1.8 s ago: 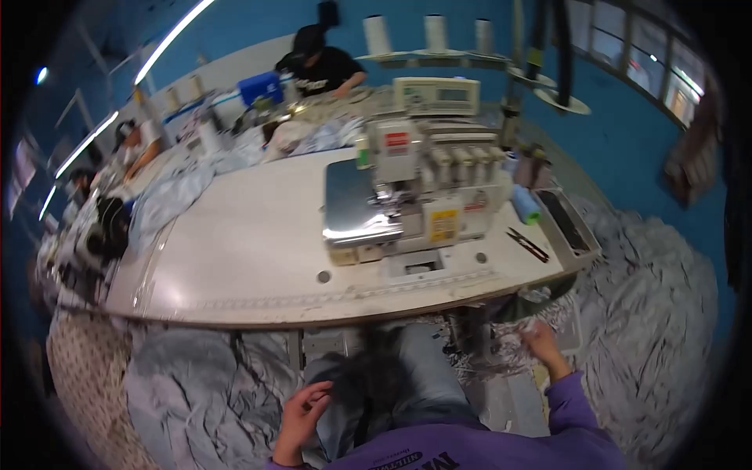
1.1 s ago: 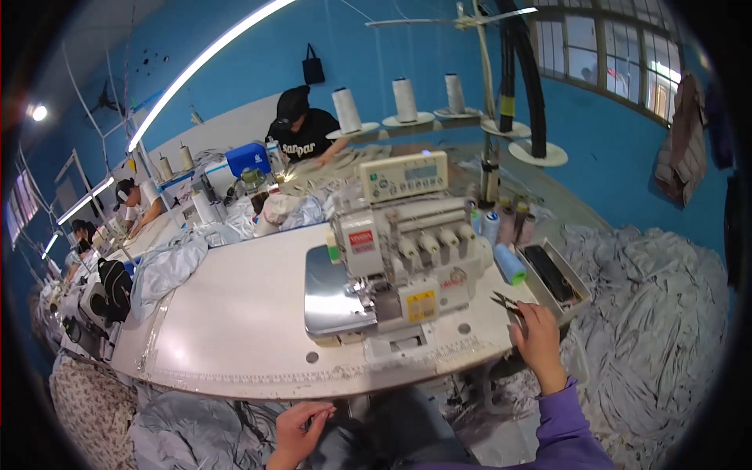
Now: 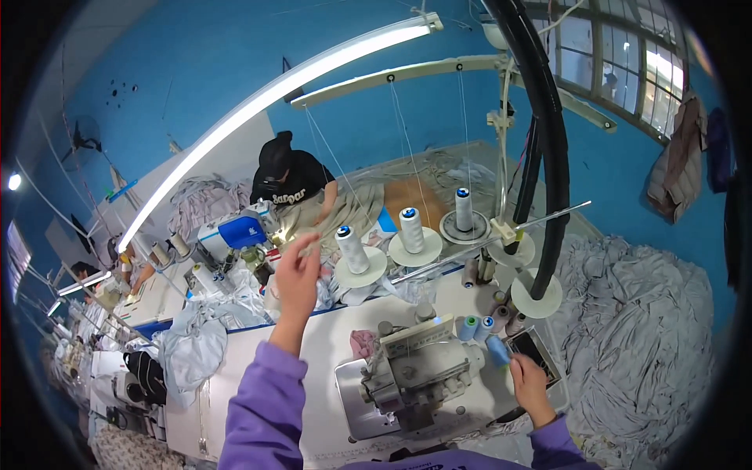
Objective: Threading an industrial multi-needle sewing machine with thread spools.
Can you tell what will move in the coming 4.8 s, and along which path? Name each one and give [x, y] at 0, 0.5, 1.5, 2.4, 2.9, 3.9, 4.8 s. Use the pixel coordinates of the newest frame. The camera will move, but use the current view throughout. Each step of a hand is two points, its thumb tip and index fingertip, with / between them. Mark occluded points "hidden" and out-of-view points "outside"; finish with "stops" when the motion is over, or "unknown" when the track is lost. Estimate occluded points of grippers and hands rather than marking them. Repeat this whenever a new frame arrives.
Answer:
red and black thread snips: [511, 351] [433, 250] hidden [371, 219] [363, 217] [466, 204] [498, 325]
white thread spool: [351, 249] [351, 249] hidden hidden hidden [349, 249] [335, 234]
left hand: [318, 250]/[315, 236] [336, 215]/[340, 211] [352, 213]/[353, 214] [353, 223]/[353, 219] [350, 226]/[349, 222] [355, 246]/[330, 229] [339, 228]/[324, 224]
right hand: [510, 364]/[514, 356] [434, 262]/[435, 251] [389, 208]/[389, 204] [369, 227]/[377, 219] [361, 223]/[373, 217] [454, 202]/[464, 202] [495, 335]/[499, 333]

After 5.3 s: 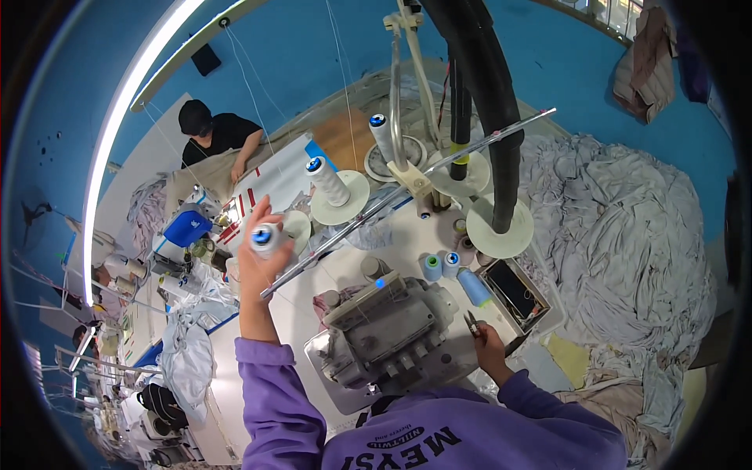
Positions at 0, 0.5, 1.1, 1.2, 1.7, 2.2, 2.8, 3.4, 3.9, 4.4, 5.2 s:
white thread spool: [267, 241] [330, 203] [284, 174] [252, 188] [240, 393] [249, 449] outside outside [171, 452] [174, 449] [179, 455]
white thread spool: [328, 182] [328, 182] [265, 159] [228, 183] [245, 370] [235, 436] outside [199, 468] [183, 457] [171, 448] [176, 442]
white thread spool: [383, 137] [383, 137] [383, 114] [396, 97] [297, 280] [250, 394] outside [195, 465] [175, 445] [168, 432] [182, 437]
left hand: [287, 238]/[274, 216] [352, 214]/[343, 178] [314, 168]/[294, 148] [276, 170]/[257, 161] [248, 369]/[236, 348] [250, 432]/[239, 415] [227, 469]/[224, 465] [202, 463]/[202, 461] [172, 441]/[169, 441] [175, 438]/[171, 440] [173, 444]/[176, 445]
right hand: [476, 337]/[478, 330] [416, 220]/[415, 199] [370, 147]/[369, 117] [375, 127]/[375, 99] [428, 254]/[432, 230] [277, 413]/[261, 389] outside/[208, 464] outside/[188, 456] [169, 444]/[178, 447] [173, 438]/[168, 430] [185, 436]/[178, 430]

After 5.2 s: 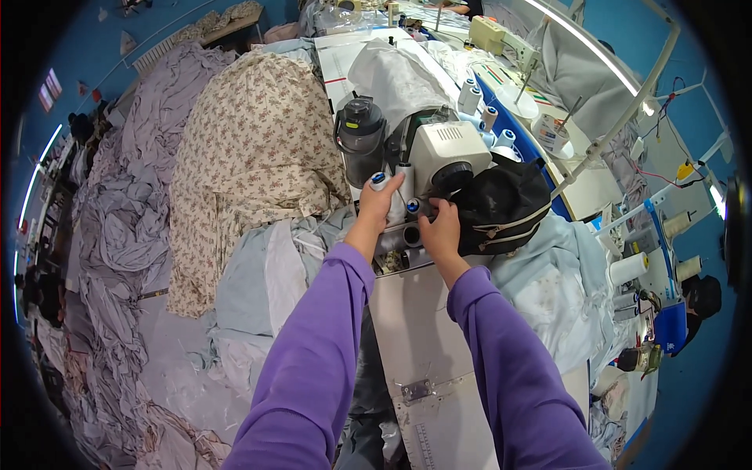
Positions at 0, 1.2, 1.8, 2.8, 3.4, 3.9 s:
white thread spool: [380, 190] [425, 208] [411, 207] hidden hidden hidden
left hand: [400, 175]/[394, 175] [422, 212]/[404, 194] [351, 308]/[338, 294] [462, 417]/[481, 405] [470, 429]/[491, 408] [477, 429]/[495, 392]
right hand: [422, 215]/[434, 202] [454, 335]/[453, 331] [462, 325]/[459, 321] outside outside unknown

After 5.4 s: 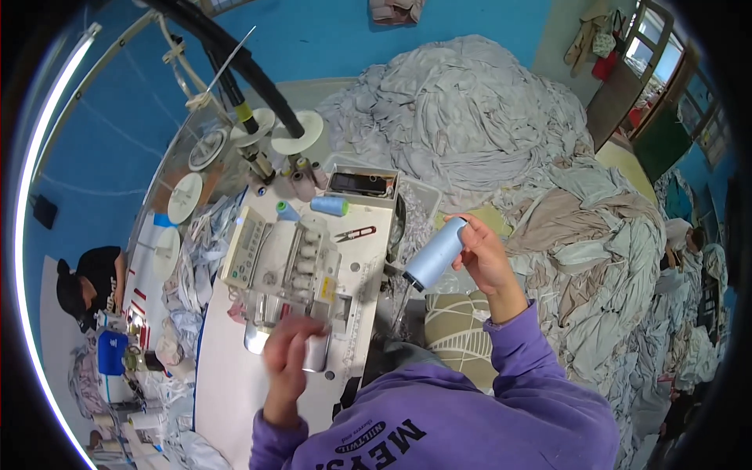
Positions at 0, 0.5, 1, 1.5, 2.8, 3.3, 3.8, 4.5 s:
light blue thread spool: [435, 254] [397, 304] [395, 305] [381, 291] [382, 294] [363, 301] [369, 299] [443, 322]
left hand: [298, 331]/[315, 324] [373, 302]/[406, 301] [371, 305]/[399, 311] [360, 296]/[391, 294] [375, 299]/[392, 287] [370, 302]/[372, 297] [367, 299]/[378, 296] [443, 344]/[433, 316]
right hand: [466, 227]/[446, 217] [422, 310]/[422, 269] [423, 325]/[427, 321] [575, 237]/[569, 234] [416, 330]/[429, 285] [432, 330]/[428, 335] [533, 284]/[524, 293] [549, 268]/[545, 276]

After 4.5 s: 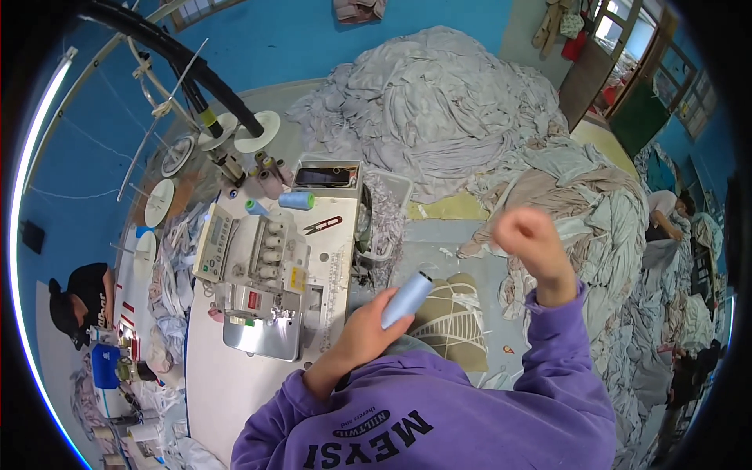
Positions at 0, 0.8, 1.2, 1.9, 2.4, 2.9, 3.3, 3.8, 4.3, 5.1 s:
light blue thread spool: [407, 300] [381, 272] [400, 294] [405, 334] [370, 294] [359, 287] [333, 205] [325, 202] hidden hidden
left hand: [409, 322]/[398, 295] [366, 280]/[378, 273] [397, 312]/[388, 286] [394, 346]/[394, 321] [367, 309]/[359, 289] [355, 306]/[346, 284] [339, 314]/[333, 297] [334, 309]/[331, 293] [326, 319]/[327, 311] [314, 457]/[296, 464]
right hand: [503, 232]/[501, 241] [451, 309]/[451, 303] [468, 305]/[465, 305] [405, 288]/[403, 279] [392, 289]/[390, 285] [365, 293]/[359, 268] [331, 217]/[331, 197] [328, 210]/[325, 186] [276, 185]/[271, 176] [253, 432]/[247, 438]

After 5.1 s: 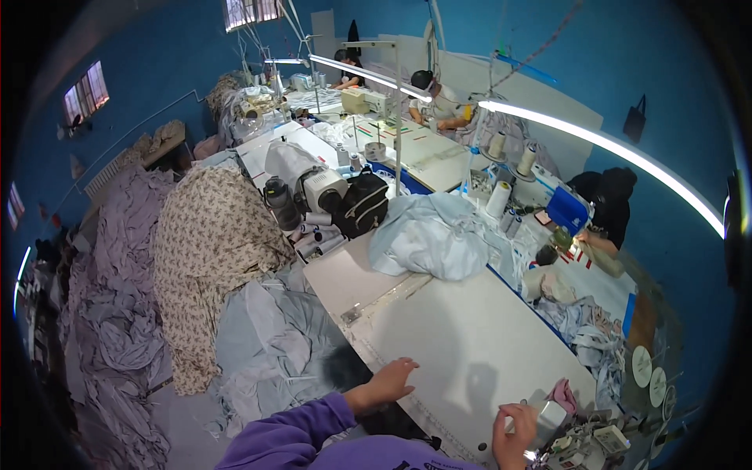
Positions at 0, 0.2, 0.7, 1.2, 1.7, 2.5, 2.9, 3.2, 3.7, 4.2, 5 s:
left hand: [412, 388]/[417, 365] [382, 364]/[380, 340] [357, 292]/[357, 283] [397, 277]/[390, 276] [401, 260]/[396, 260] [382, 248]/[388, 253] [383, 250]/[392, 251] [383, 250]/[393, 252] [384, 252]/[392, 251] [386, 258]/[393, 255] [348, 242]/[354, 238]
right hand: [505, 414]/[506, 407] [466, 401]/[468, 394] [419, 346]/[420, 337] [410, 213]/[409, 210] [371, 170]/[373, 169] [351, 170]/[352, 169] [351, 173]/[353, 170] [347, 176]/[353, 171] [340, 181]/[333, 168] [341, 182]/[339, 182] [340, 168]/[352, 152]

